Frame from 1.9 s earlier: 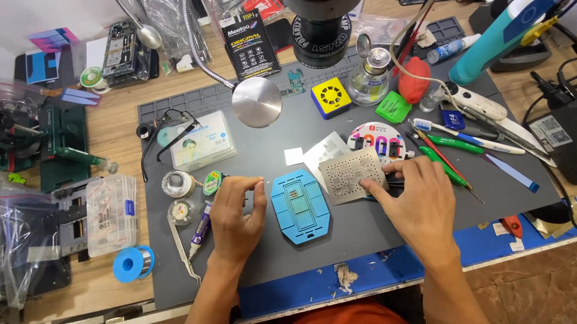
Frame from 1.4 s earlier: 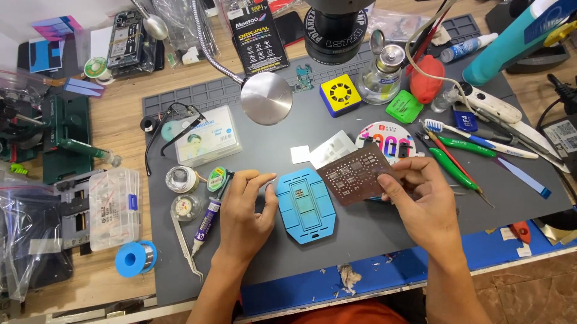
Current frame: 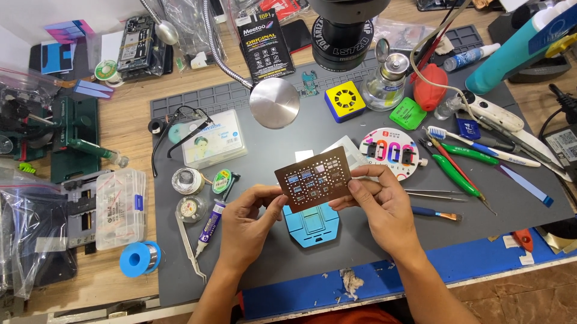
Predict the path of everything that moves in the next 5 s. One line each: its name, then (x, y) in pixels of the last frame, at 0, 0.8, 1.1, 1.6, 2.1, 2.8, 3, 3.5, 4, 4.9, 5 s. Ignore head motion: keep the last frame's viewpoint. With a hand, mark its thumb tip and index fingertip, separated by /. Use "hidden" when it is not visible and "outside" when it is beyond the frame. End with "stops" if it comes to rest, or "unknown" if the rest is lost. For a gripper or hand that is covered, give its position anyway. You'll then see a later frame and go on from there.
perforated metal stencil: (315, 179) (314, 179) (332, 173) (365, 172) (318, 217) (304, 183) (305, 183) (305, 183) (305, 184) (314, 178) (315, 176)
left hand: (284, 199)/(285, 187) (285, 197)/(286, 184) (278, 193)/(278, 180) (271, 191)/(275, 179) (296, 210)/(298, 194) (278, 199)/(271, 189) (277, 199)/(269, 192) (274, 195)/(273, 182) (279, 195)/(277, 198) (293, 219)/(271, 177) (305, 228)/(283, 182)
right hand: (356, 184)/(352, 174) (349, 190)/(350, 174) (371, 180)/(373, 163) (403, 164)/(403, 148) (324, 189)/(318, 169) (335, 187)/(332, 176) (335, 187)/(333, 176) (339, 183)/(333, 171) (340, 183)/(334, 172) (347, 183)/(342, 168) (348, 182)/(343, 166)

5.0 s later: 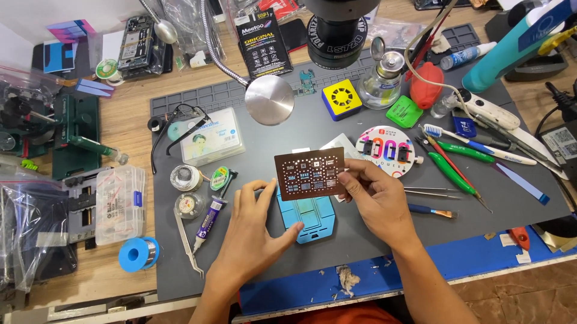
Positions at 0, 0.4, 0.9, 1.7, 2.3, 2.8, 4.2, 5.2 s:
perforated metal stencil: (310, 174) (324, 162) (322, 164) (318, 170) (316, 172) (312, 173) (347, 149) (293, 190)
blue octagonal reballing pad: (306, 207) (306, 207) (305, 205) (309, 204) (304, 202) (301, 201) (294, 199) (293, 207)
left hand: (301, 225)/(279, 180) (310, 228)/(281, 178) (307, 221)/(281, 175) (306, 214)/(289, 174) (296, 207)/(284, 175) (292, 202)/(285, 174) (284, 200)/(276, 167) (247, 189)/(285, 173)
right hand: (343, 179)/(339, 164) (355, 172)/(353, 157) (353, 170)/(350, 157) (352, 177)/(349, 161) (350, 178)/(347, 163) (347, 180)/(344, 163) (377, 162)/(377, 149) (326, 190)/(322, 182)

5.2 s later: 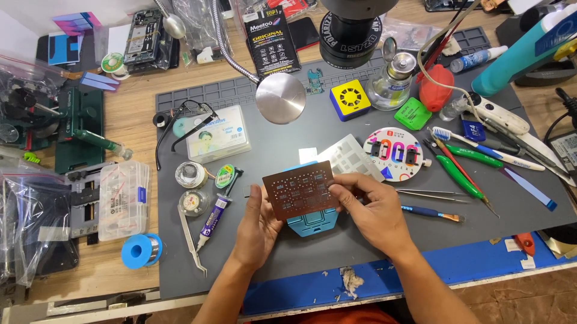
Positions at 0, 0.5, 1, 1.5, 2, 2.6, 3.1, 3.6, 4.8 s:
left hand: (255, 187)/(293, 172) (281, 194)/(290, 176) (296, 201)/(296, 184) stops
right hand: (334, 191)/(330, 182) (327, 192)/(329, 192) stops

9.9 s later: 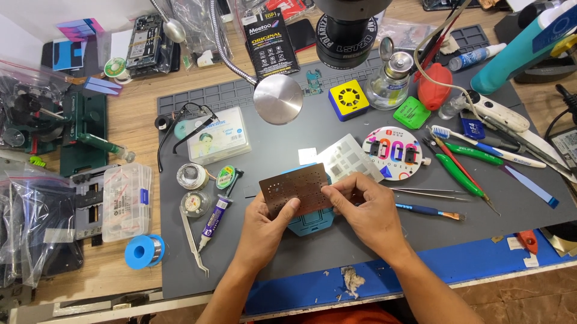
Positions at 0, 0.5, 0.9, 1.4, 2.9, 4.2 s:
perforated metal stencil: (296, 191) (296, 191) (296, 192) (296, 193) (310, 162) (305, 172)
blue octagonal reballing pad: (307, 212) (306, 212) (307, 213) (307, 214) (282, 178) (277, 183)
left hand: (295, 200)/(298, 186) (296, 200)/(298, 185) (296, 201)/(299, 187) (298, 203)/(299, 187) (298, 174)/(294, 157) (308, 181)/(289, 164)
right hand: (326, 191)/(329, 195) (326, 191)/(331, 195) (325, 193)/(332, 199) (326, 193)/(332, 201) (330, 167)/(333, 155) (324, 178)/(334, 158)

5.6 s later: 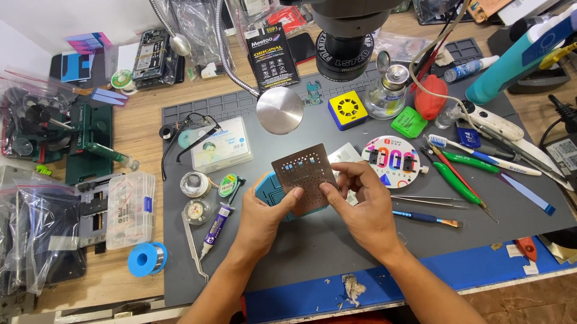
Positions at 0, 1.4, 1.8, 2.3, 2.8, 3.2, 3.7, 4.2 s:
perforated metal stencil: (306, 179) (360, 161) (354, 166) (343, 171) (319, 187) (316, 184) (315, 177) (315, 176)
blue octagonal reballing pad: (278, 191) (289, 200) (307, 212) (310, 221) stops
small IC chip: hidden (310, 189) (313, 203) (314, 202) hidden hidden hidden hidden
left hand: (307, 189)/(292, 171) (286, 183)/(292, 175) (291, 195)/(285, 180) (311, 205)/(311, 202) (324, 195)/(318, 189) (320, 192)/(319, 187) (288, 171)/(313, 169) (279, 169)/(310, 169)
right hand: (323, 186)/(333, 165) (380, 168)/(381, 151) (376, 176)/(381, 156) (363, 180)/(368, 159) (343, 192)/(346, 168) (337, 192)/(342, 167) (335, 185)/(342, 163) (335, 182)/(341, 161)

